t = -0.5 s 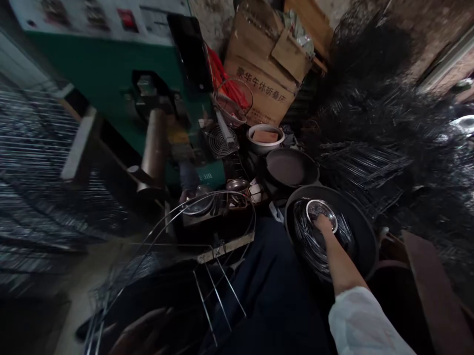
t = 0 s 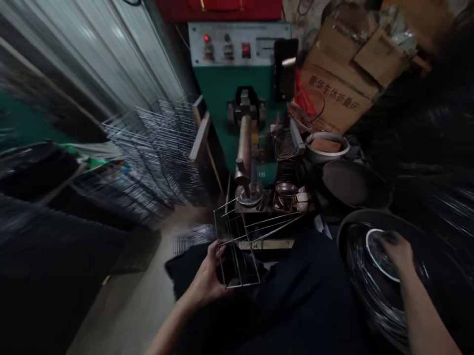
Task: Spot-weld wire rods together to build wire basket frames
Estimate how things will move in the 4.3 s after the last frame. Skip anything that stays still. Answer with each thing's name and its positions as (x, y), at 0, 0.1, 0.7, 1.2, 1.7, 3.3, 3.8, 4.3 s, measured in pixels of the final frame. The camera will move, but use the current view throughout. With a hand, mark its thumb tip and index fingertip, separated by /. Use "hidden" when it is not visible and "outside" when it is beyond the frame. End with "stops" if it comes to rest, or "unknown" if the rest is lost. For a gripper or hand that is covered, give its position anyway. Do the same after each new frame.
wire basket frame: (248, 240) (248, 235) (232, 227) (230, 224) (226, 220) (238, 233) (208, 216) (203, 212)
thin wire rod: (379, 240) (343, 216) (243, 221) (238, 215) (232, 211) hidden hidden hidden
left hand: (238, 279)/(225, 240) (234, 278)/(222, 238) (219, 269)/(210, 229) (218, 264)/(210, 225) (216, 258)/(208, 224) (217, 279)/(206, 233) (196, 268)/(176, 219) (192, 261)/(167, 218)
right hand: (373, 232)/(375, 235) (349, 218)/(350, 220) (263, 216)/(256, 214) (260, 211)/(252, 210) (255, 206)/(247, 205) unknown

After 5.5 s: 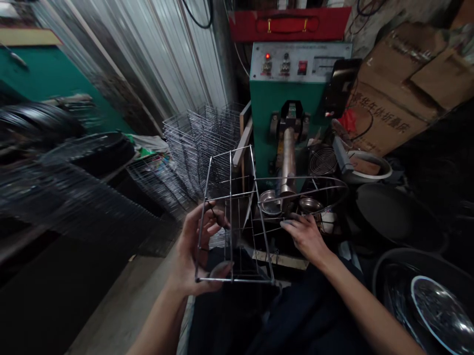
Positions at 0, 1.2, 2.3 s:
wire basket frame: (252, 215) (245, 193) (250, 183)
left hand: (230, 263)/(212, 204) (223, 240)/(208, 184) (222, 217)/(214, 170)
right hand: (295, 228)/(279, 224) (299, 216)/(293, 218) (298, 212)/(293, 214)

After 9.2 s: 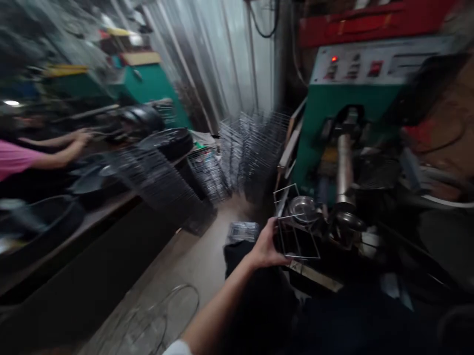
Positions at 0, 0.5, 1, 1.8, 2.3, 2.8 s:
wire basket frame: (304, 227) (309, 230) (315, 229) (322, 226) (324, 224) (325, 222)
left hand: (295, 262)/(286, 221) (294, 266)/(287, 225) (299, 265)/(292, 224) (305, 256)/(303, 222) (306, 255)/(305, 222) (308, 255)/(306, 218)

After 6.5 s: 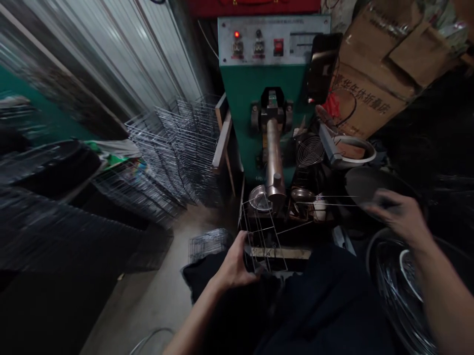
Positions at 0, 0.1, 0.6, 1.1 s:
wire basket frame: (268, 232) (271, 231) (277, 235) (274, 231)
thin wire rod: (333, 204) (302, 204) (290, 220) (288, 219)
left hand: (258, 270)/(253, 235) (259, 274)/(252, 234) (264, 277)/(255, 235) (266, 271)/(254, 232)
right hand: (367, 208)/(377, 211) (334, 201)/(346, 209) (314, 207)/(323, 215) (312, 203)/(317, 209)

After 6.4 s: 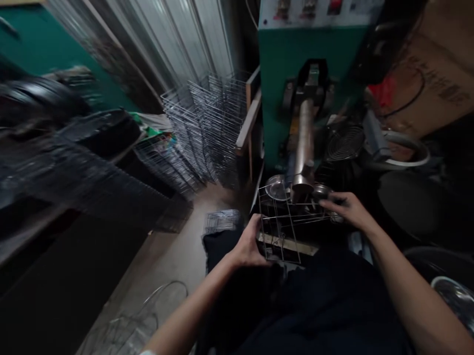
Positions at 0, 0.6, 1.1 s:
left hand: (273, 262)/(266, 216) (276, 258)/(268, 214) (277, 253)/(271, 211)

